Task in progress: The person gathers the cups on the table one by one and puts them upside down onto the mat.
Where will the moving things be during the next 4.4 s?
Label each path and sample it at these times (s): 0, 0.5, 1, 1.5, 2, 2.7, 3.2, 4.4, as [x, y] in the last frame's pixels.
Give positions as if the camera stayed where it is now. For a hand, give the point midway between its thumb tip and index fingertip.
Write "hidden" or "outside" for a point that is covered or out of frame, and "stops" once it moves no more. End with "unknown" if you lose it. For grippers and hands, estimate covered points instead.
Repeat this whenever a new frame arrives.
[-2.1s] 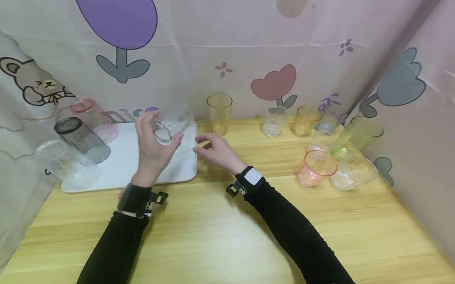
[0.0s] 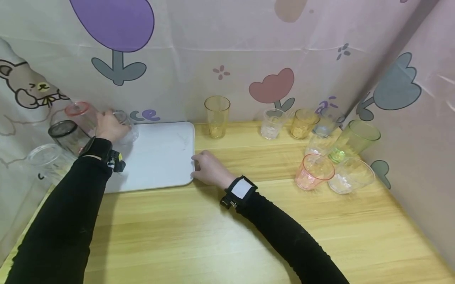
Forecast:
tall amber glass: [217, 118] [217, 118] [217, 118] [217, 118] [217, 118] [217, 116] [218, 117] [208, 113]
left hand: [119, 118] [120, 118] [140, 112] [176, 127] [196, 150] [196, 156] [196, 157] [200, 127]
right hand: [194, 170] [193, 166] [201, 139] [224, 108] [230, 105] [223, 112] [223, 114] [218, 107]

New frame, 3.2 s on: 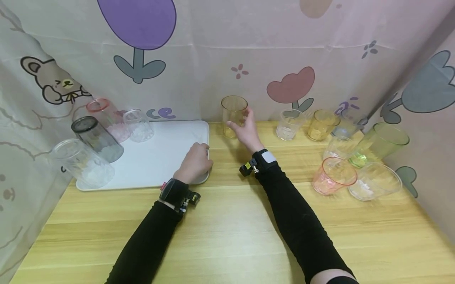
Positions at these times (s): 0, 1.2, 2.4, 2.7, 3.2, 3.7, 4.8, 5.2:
tall amber glass: [234, 116] [225, 113] [196, 111] [176, 108] [152, 107] [142, 119] [132, 134] [129, 136]
left hand: [211, 156] [217, 127] [197, 110] [176, 103] [148, 100] [140, 107] [125, 122] [120, 124]
right hand: [239, 113] [235, 106] [220, 114] [213, 130] [208, 150] [208, 156] stops

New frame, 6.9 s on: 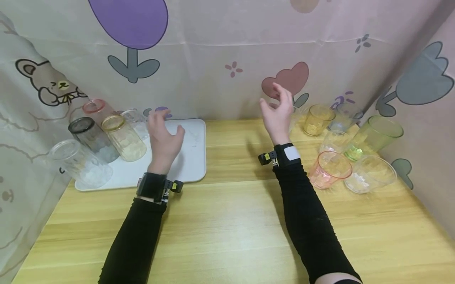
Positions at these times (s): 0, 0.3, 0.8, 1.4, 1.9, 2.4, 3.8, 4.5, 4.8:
short clear textured cup: [285, 120] [285, 120] [285, 120] [285, 119] [286, 120] [278, 117] [219, 111] [207, 122] [202, 123]
left hand: [175, 118] [198, 131] [207, 151] [208, 154] [208, 154] [207, 149] [207, 120] [210, 122] [204, 119]
right hand: [271, 89] [290, 91] [293, 101] [297, 111] [293, 115] [285, 109] [231, 99] [217, 108] [217, 112]

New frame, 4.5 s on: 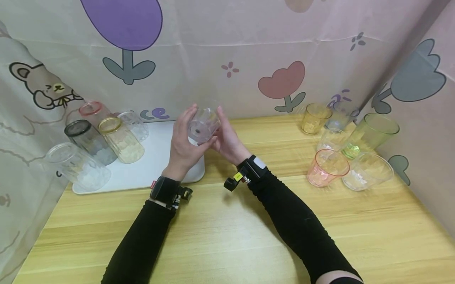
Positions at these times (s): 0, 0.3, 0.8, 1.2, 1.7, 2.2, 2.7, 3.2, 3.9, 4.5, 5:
short clear textured cup: [204, 122] [199, 124] [167, 109] [143, 114] [134, 134] [129, 156] [126, 163] [123, 166] [116, 169] stops
left hand: [207, 123] [201, 119] [168, 106] [143, 107] [139, 127] [132, 149] [126, 156] [120, 159] [123, 146] [174, 128] [204, 152]
right hand: [214, 109] [214, 113] [202, 141] [203, 152] [203, 154] [203, 155] [203, 155] [202, 156] [202, 147] [249, 111] [307, 117]

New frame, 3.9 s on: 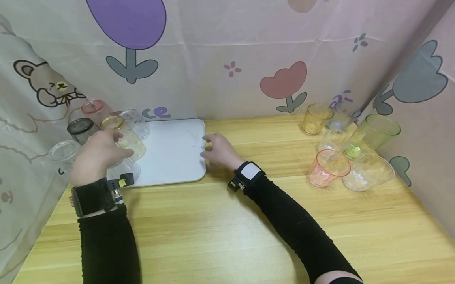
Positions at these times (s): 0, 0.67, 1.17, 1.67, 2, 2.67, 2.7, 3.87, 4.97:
short pink cup: [328, 168] [328, 168] [328, 168] [328, 168] [328, 168] [327, 172] [327, 172] [280, 137] [206, 123]
left hand: [125, 144] [176, 127] [206, 151] [208, 162] [208, 161] [208, 162] [208, 162] [214, 139] [211, 123]
right hand: [204, 146] [251, 111] [309, 117] [349, 146] [349, 155] [337, 164] [337, 164] [296, 126] [222, 118]

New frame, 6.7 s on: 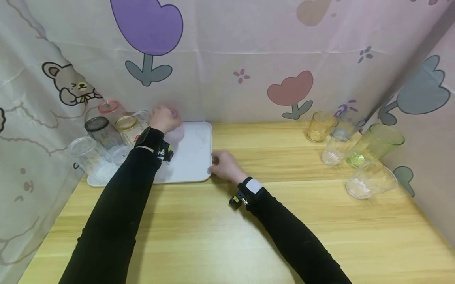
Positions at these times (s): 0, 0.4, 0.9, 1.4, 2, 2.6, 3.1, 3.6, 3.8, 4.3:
clear glass tumbler: [336, 148] [336, 148] [336, 148] [336, 148] [336, 148] [336, 148] [336, 148] [339, 150] [339, 149] [323, 131]
left hand: [173, 115] [170, 115] [169, 116] [181, 108] [214, 146] [215, 166] [213, 166] [214, 166] [214, 165] [216, 161]
right hand: [211, 168] [211, 168] [210, 169] [230, 139] [324, 124] [349, 136] [349, 145] [349, 148] [348, 143] [336, 123]

